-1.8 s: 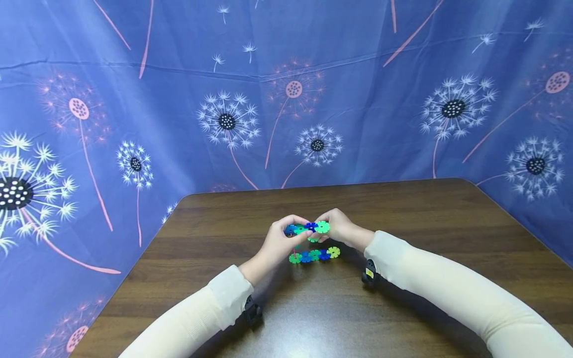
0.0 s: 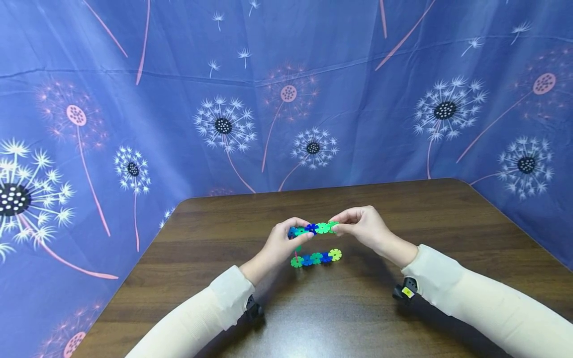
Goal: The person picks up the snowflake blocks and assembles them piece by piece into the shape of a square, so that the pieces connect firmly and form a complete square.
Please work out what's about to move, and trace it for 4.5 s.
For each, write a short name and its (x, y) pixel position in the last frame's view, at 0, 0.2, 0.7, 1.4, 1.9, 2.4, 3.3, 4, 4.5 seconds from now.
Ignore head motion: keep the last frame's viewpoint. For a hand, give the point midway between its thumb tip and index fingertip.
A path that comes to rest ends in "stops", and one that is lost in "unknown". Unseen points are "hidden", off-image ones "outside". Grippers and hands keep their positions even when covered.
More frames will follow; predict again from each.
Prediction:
green snowflake block: (331, 228) (332, 228) (331, 228) (327, 223) (326, 218) (312, 217) (291, 231) stops
left hand: (317, 233) (319, 234) (320, 232) (331, 225) (331, 223) (318, 221) (298, 233) stops
right hand: (337, 227) (338, 228) (337, 228) (332, 223) (344, 213) (343, 218) (320, 227) (321, 231) (318, 223)

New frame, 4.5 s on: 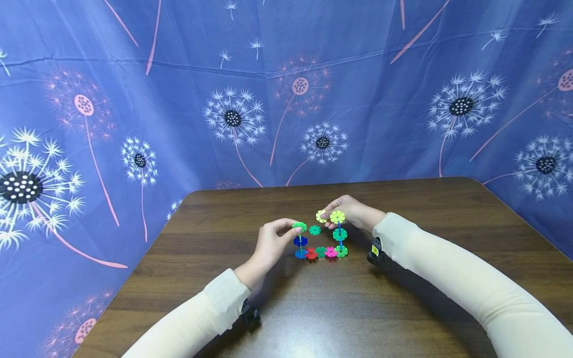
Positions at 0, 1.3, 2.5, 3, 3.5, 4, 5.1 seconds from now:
pale yellow snowflake block: (321, 216) (312, 231) (310, 227) stops
right hand: (328, 219) (315, 228) (320, 221) (313, 225) (312, 224) (315, 230) (324, 226)

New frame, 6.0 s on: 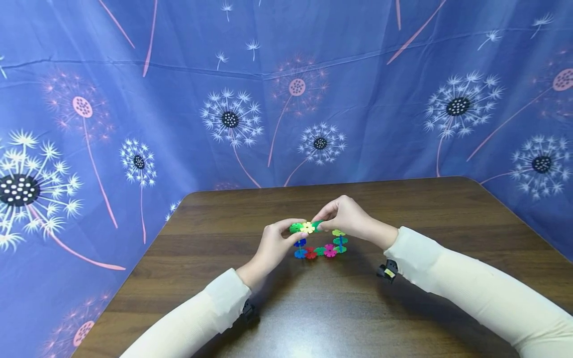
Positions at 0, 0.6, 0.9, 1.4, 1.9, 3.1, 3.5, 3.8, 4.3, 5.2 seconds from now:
right hand: (321, 228) (321, 228) (316, 228) (320, 211) (311, 212) (311, 227) (319, 220) stops

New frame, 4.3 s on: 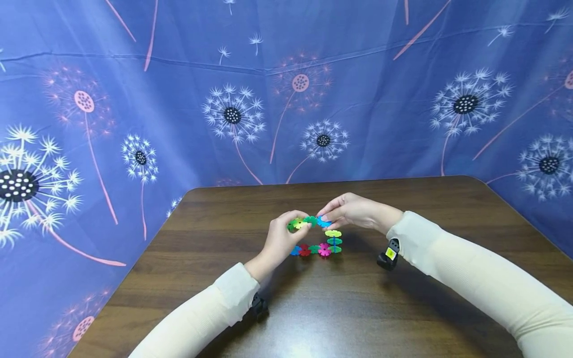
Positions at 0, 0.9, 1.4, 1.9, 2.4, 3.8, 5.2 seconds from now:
left hand: (316, 223) (318, 224) (317, 224) (317, 224) (317, 225) (321, 226) (297, 239)
right hand: (326, 219) (324, 220) (331, 216) (340, 227) (341, 220) (340, 220) (343, 239)

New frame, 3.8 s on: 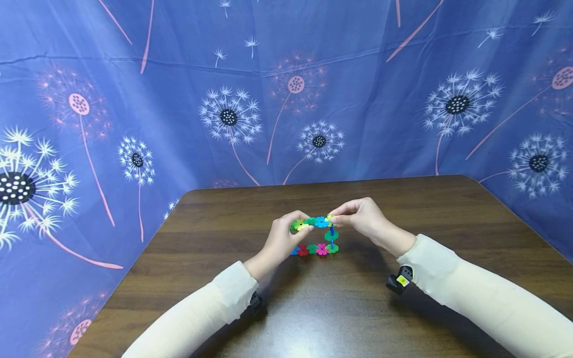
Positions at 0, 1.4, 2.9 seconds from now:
multicolored snowflake block assembly: (313, 237) (313, 236) (323, 229)
green snowflake block: (294, 227) (290, 223) (304, 213)
pale yellow snowflake block: (301, 225) (301, 222) (313, 212)
teal green snowflake block: (311, 221) (312, 221) (322, 212)
light blue snowflake block: (321, 222) (322, 221) (330, 212)
left hand: (318, 225) (295, 239) (308, 229)
right hand: (336, 219) (340, 238) (350, 227)

